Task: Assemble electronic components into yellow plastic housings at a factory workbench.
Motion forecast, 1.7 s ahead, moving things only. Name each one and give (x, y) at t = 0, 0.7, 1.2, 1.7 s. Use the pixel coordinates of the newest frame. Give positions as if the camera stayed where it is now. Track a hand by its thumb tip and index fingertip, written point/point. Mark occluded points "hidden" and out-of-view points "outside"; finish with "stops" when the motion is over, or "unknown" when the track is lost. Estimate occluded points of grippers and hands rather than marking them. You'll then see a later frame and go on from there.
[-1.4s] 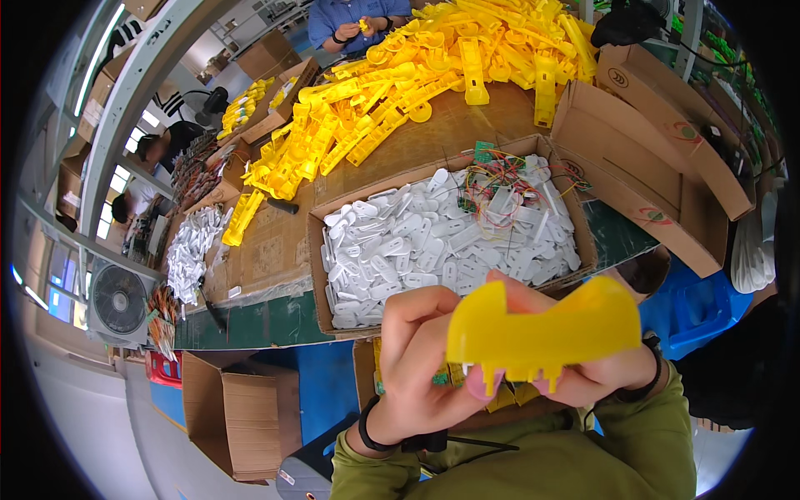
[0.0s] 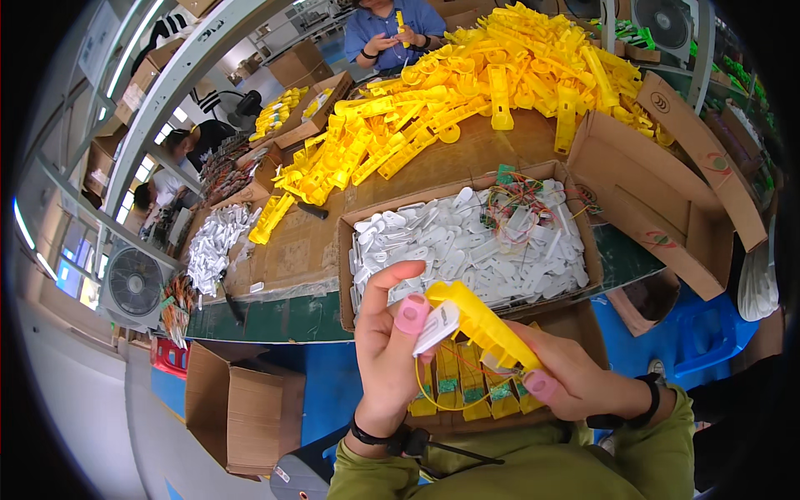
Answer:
yellow plastic housing with wired circuit board: (485, 327) (486, 385) (517, 405) (573, 354)
small white plastic cover: (436, 327) (475, 371) hidden hidden
left hand: (415, 300)/(417, 266) (437, 364)/(479, 364) (503, 411)/(506, 397) (484, 377)/(482, 359)
right hand: (525, 377)/(501, 323) (525, 409)/(496, 376) (550, 424)/(522, 410) (581, 368)/(585, 365)

